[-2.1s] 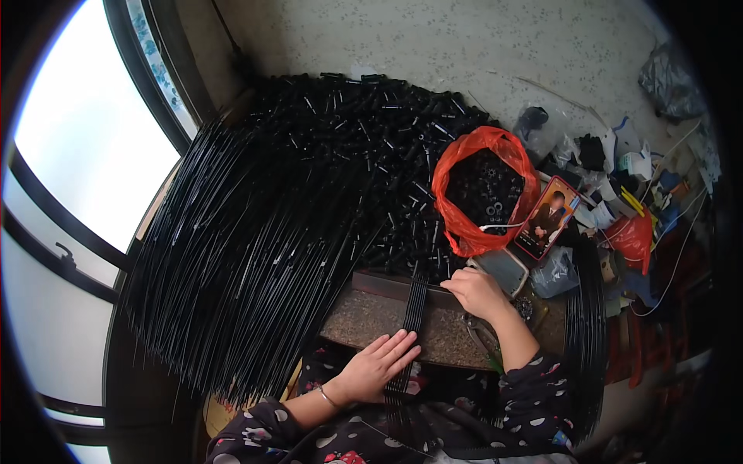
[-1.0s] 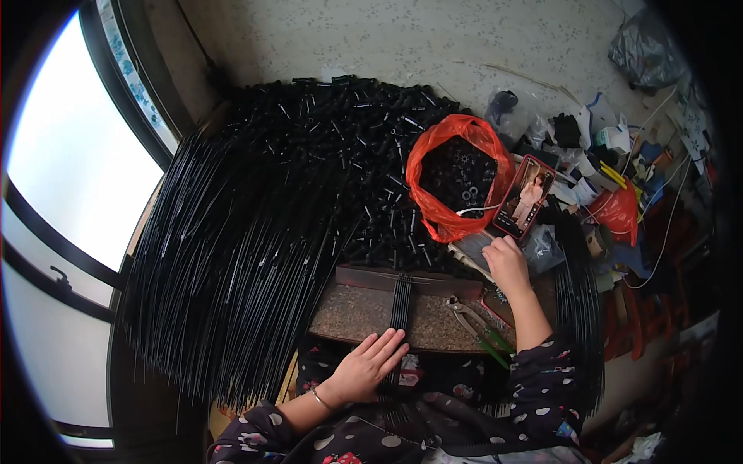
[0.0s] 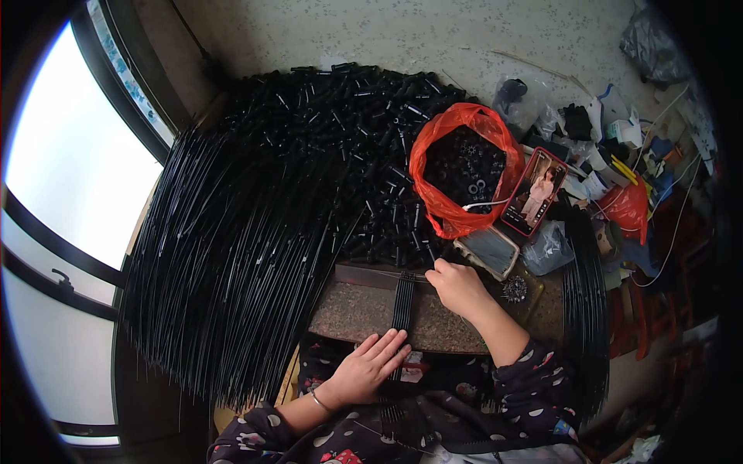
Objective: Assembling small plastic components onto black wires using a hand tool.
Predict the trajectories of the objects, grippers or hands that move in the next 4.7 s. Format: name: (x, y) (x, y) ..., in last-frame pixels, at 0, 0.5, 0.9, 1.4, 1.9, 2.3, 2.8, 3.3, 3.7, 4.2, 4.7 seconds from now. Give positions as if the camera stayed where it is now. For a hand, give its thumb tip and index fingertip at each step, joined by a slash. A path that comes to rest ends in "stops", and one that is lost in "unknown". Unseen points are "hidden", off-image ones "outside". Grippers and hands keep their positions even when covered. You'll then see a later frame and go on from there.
bundle of black umbrella ribs: (402, 322) (403, 320) (409, 322) (402, 323) (380, 357) (527, 349) (436, 367) (427, 359) (432, 342) (422, 363) (417, 375)
thin metal tie wire: (402, 275) (410, 275) (404, 274) hidden hidden hidden hidden hidden hidden (412, 326) (408, 337)
left hand: (386, 384)/(408, 345) (386, 382)/(409, 343) (397, 392)/(414, 347) (408, 401)/(414, 349) (378, 320)/(393, 332) (428, 436)/(477, 404) (435, 401)/(456, 376) (403, 178)/(406, 174) (535, 77)/(518, 75) (384, 176)/(367, 160) (411, 254)/(393, 244)
right hand: (440, 280)/(436, 278) (453, 285)/(446, 277) (437, 280)/(428, 270) (446, 442)/(424, 444) (411, 389)/(377, 379) (574, 323)/(549, 303) (424, 351)/(416, 336) (434, 327)/(424, 326) (433, 326)/(422, 324) (428, 332)/(417, 326) (426, 343)/(420, 336)

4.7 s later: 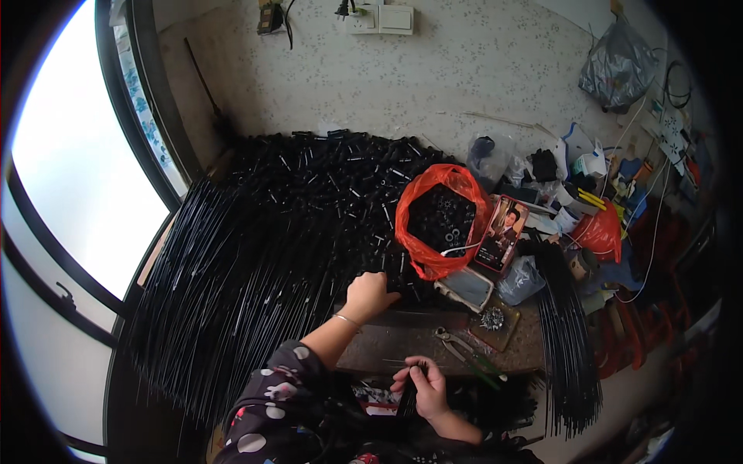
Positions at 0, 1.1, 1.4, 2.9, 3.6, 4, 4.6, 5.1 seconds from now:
bundle of black umbrella ribs: (409, 397) (405, 412) (402, 412) (399, 411) (391, 412) stops
thin metal tie wire: (397, 363) (400, 377) (400, 381) hidden (391, 381) (392, 385) hidden hidden
black plastic umbrella runner: hidden (354, 377) (357, 374) (365, 387) (356, 383) (354, 383) hidden hidden
left hand: (396, 296)/(380, 288) (382, 379)/(384, 370) (385, 381)/(388, 371) (392, 391)/(389, 377) (380, 393)/(382, 384) (376, 399)/(373, 391) (405, 372)/(417, 360) (392, 383)/(400, 359)
right hand: (414, 367)/(408, 363) (410, 382)/(410, 377) (407, 386)/(413, 377) (402, 385)/(404, 381) (391, 393)/(379, 390) (390, 397)/(380, 395) (394, 392)/(394, 394) (395, 394)/(394, 396)

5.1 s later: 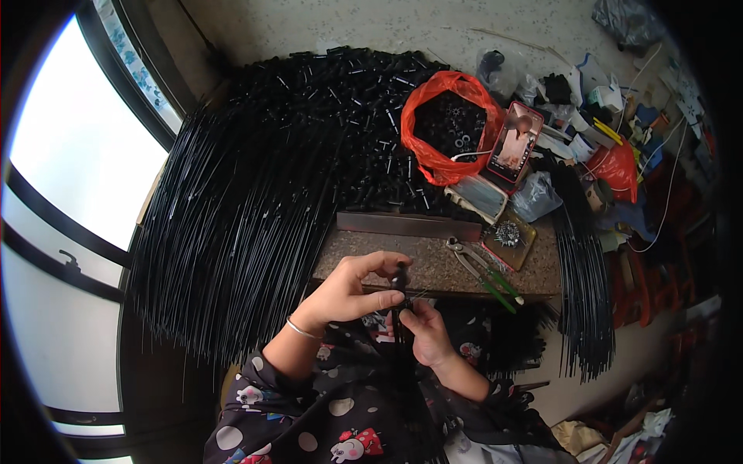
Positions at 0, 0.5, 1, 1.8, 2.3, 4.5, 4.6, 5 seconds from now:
bundle of black umbrella ribs: (402, 334) (396, 329) (397, 328) (411, 340) (411, 344) (363, 315) (363, 315) (374, 303)
thin metal tie wire: hidden (405, 296) (404, 293) hidden hidden (393, 329) (393, 329) (396, 307)
black plastic umbrella runner: (401, 278) (392, 263) (391, 271) (415, 288) (424, 292) (377, 317) (377, 317) (378, 281)
left hand: (399, 293)/(408, 265) (390, 281)/(389, 265) (397, 290)/(393, 273) (411, 322)/(407, 291) (415, 323)/(413, 303) (380, 346)/(391, 322) (380, 346)/(392, 323) (400, 322)/(395, 294)
right hand: (404, 311)/(402, 313) (399, 310)/(396, 312) (400, 310)/(392, 306) (416, 314)/(413, 306) (425, 316)/(417, 307) (389, 340)/(394, 325) (387, 341)/(393, 324) (386, 312)/(406, 294)

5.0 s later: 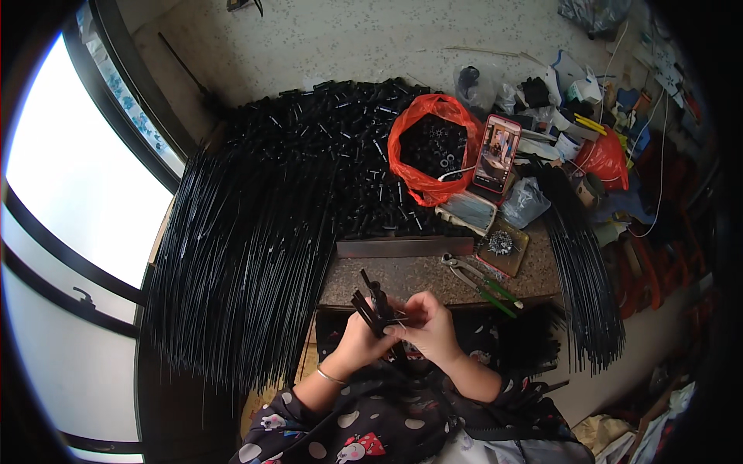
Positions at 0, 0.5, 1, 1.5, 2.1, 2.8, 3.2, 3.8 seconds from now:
bundle of black umbrella ribs: (377, 321) (370, 320) (365, 316) (357, 314) (358, 317) (365, 321) (364, 322) (378, 318)
thin metal tie wire: (398, 322) (395, 322) (390, 320) (382, 319) (383, 319) (386, 318) (387, 318) hidden
black plastic umbrella runner: (380, 300) (378, 305) (373, 303) (363, 301) (362, 305) (370, 310) (368, 312) (383, 308)
left hand: (404, 336)/(397, 311) (393, 336)/(396, 318) (394, 332)/(390, 315) (389, 329)/(385, 312) (388, 325)/(380, 311) (396, 326)/(392, 319) (393, 330)/(388, 319) (402, 329)/(393, 321)
right hand: (389, 328)/(407, 310) (397, 325)/(402, 321) (392, 325)/(396, 316) (386, 326)/(392, 318) (385, 323)/(390, 317) (387, 326)/(397, 310) (383, 328)/(399, 316) (395, 332)/(405, 326)

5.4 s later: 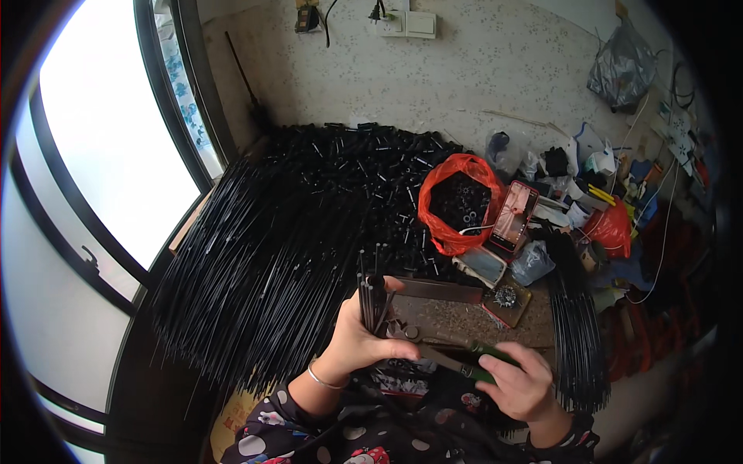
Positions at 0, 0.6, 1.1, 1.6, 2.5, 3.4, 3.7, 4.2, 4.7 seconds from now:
bundle of black umbrella ribs: (371, 304) (387, 313) (391, 310) (384, 309) (368, 326) (348, 304) (337, 311) (350, 300) (386, 297)
black plastic umbrella runner: (377, 290) (398, 300) (407, 292) (397, 291) (371, 320) (355, 302) (337, 300) (359, 302) (398, 289)
green-handled pincers: (450, 351) (435, 376) (435, 375) (430, 371) (424, 374) (454, 333) (468, 325) (449, 337) (428, 374)
left hand: (421, 361)/(395, 281) (414, 372)/(412, 293) (406, 376)/(417, 284) (423, 354)/(410, 293) (425, 345)/(405, 315) (379, 336)/(377, 320) (379, 335)/(367, 319) (375, 333)/(378, 316) (414, 319)/(399, 292)
right hand: (482, 387)/(489, 366) (444, 411)/(436, 400) (442, 411)/(431, 417) (431, 398)/(413, 380) (417, 396)/(425, 389) (495, 357)/(490, 346) (504, 357)/(502, 340) (500, 358)/(490, 350) (443, 415)/(424, 407)

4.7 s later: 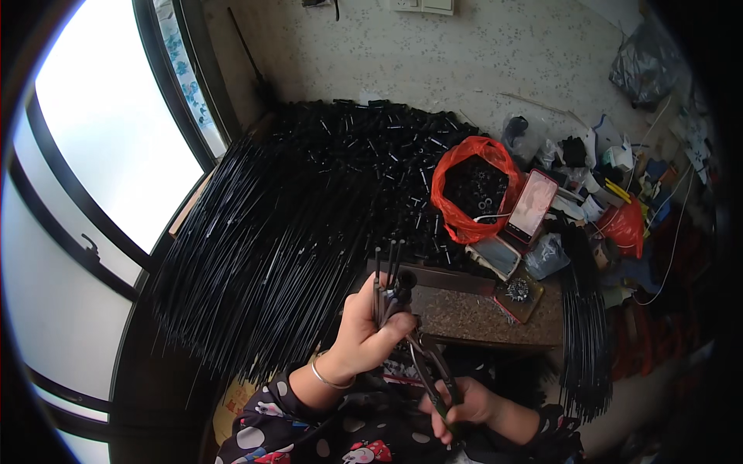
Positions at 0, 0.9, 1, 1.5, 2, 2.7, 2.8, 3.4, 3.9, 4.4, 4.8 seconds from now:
bundle of black umbrella ribs: (389, 296) (385, 298) (379, 298) (389, 301) (404, 301) (402, 303) (405, 304) (406, 319) (441, 330) (445, 340) (363, 309)
black plastic umbrella runner: (403, 287) (405, 288) (397, 286) (408, 292) (421, 291) (408, 304) (410, 303) (409, 320) (453, 323) (449, 332) (367, 306)
green-handled pincers: (432, 374) (435, 368) (438, 353) (449, 342) (446, 363) (517, 273) (504, 273) (518, 266) (525, 299) (535, 315) (477, 317)
left hand: (420, 321)/(403, 289) (418, 365)/(401, 284) (418, 361)/(396, 286) (422, 365)/(408, 286) (446, 339)/(426, 282) (453, 330)/(433, 298) (453, 331)/(433, 300) (446, 340)/(431, 318) (476, 358)/(463, 305) (474, 359)/(446, 302) (410, 350)/(403, 277)
right hand: (446, 416)/(427, 407) (440, 418)/(425, 408) (435, 385)/(438, 354) (462, 357)/(476, 325) (451, 390)/(431, 361) (517, 297)/(522, 293) (512, 293)/(519, 287) (517, 290)/(526, 283) (466, 336)/(474, 328) (460, 340)/(470, 332) (460, 365)/(455, 362)

